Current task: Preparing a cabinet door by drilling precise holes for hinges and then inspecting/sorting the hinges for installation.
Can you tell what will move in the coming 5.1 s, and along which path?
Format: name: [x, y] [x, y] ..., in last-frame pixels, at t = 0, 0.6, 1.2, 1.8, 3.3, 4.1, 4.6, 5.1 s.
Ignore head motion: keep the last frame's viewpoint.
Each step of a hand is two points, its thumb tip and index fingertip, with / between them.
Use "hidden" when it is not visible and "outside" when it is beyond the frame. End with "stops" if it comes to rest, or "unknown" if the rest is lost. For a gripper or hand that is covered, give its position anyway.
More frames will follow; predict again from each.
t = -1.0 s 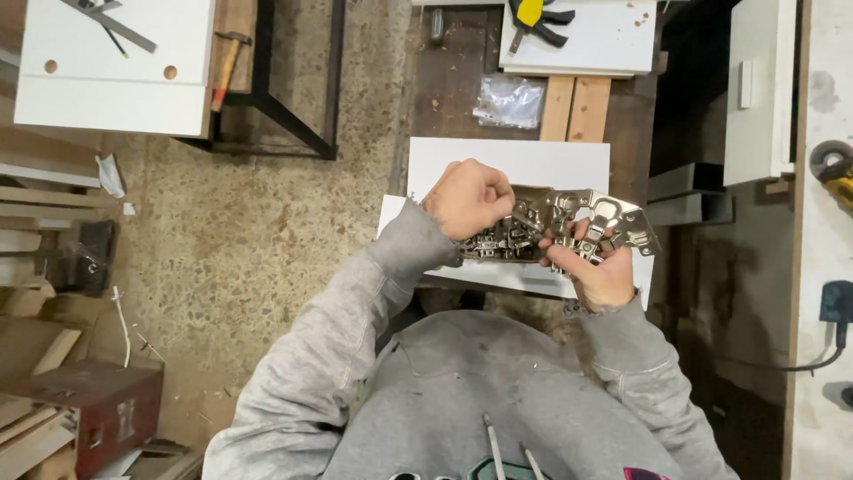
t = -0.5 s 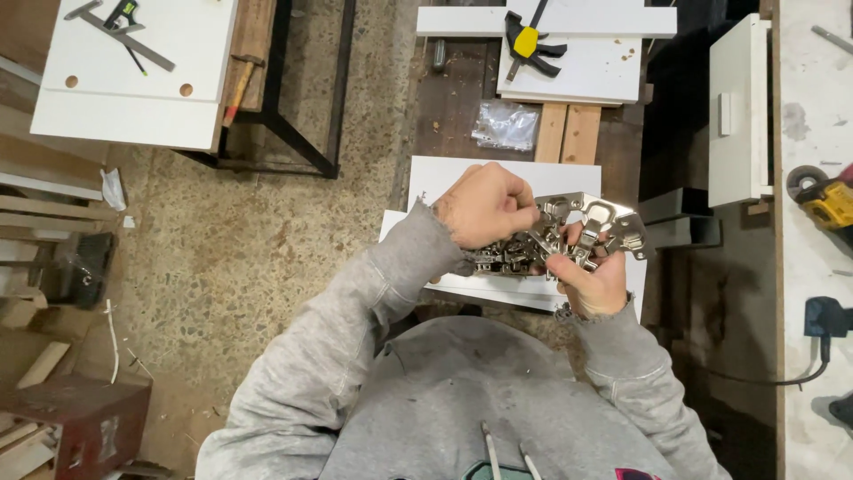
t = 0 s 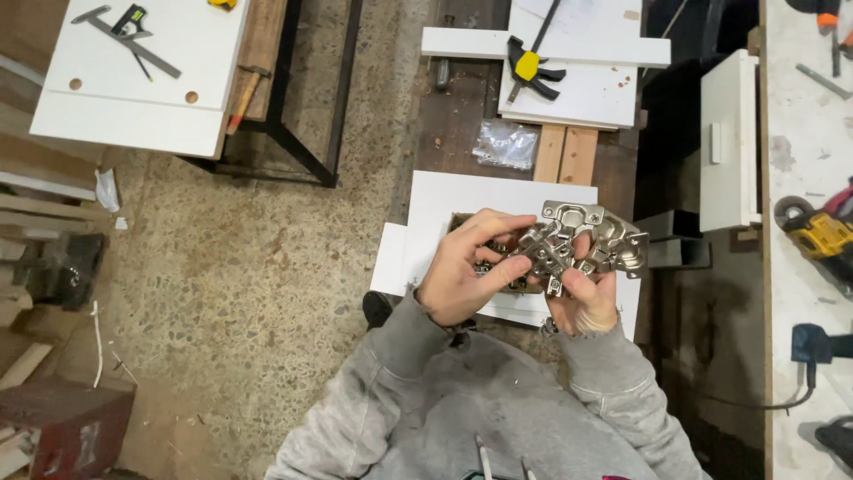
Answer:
bunch of metal hinges: [600, 243] [319, 197] [114, 169] [121, 107] [69, 77] stops
single metal hinge: [538, 251] [292, 232] [19, 241] outside outside [49, 161] [73, 169] [86, 174]
left hand: [522, 262]/[532, 221] [266, 263]/[263, 212] [21, 260]/[26, 232] outside outside [40, 164]/[52, 161] [64, 172]/[75, 170] [80, 178]/[87, 173]
right hand: [569, 273]/[580, 251] [331, 242]/[354, 216] [148, 196]/[156, 178] [137, 138]/[143, 129] [102, 154]/[111, 137] [129, 131]/[125, 121] [121, 181]/[124, 172] [140, 196]/[142, 191]

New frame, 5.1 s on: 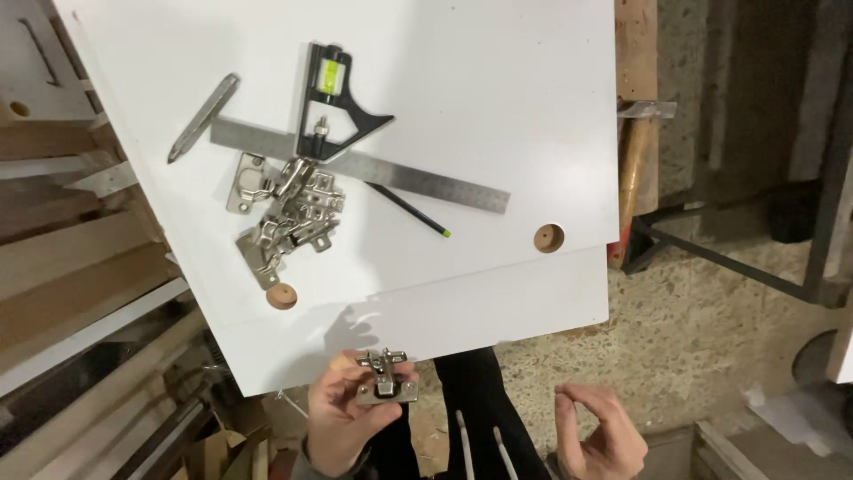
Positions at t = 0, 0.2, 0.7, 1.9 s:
bunch of metal hinges: [288, 211] [288, 211] [288, 211] [166, 149]
single metal hinge: [385, 377] [414, 364] [523, 466] outside
combination square: [336, 140] [336, 140] [336, 140] [305, 58]
gray metal marker: [203, 117] [203, 117] [203, 117] [114, 157]
left hand: [394, 397]/[375, 371] [424, 390]/[404, 366] outside/[523, 453] outside
right hand: [564, 389]/[573, 382] [576, 387]/[582, 379] outside [276, 183]/[212, 117]

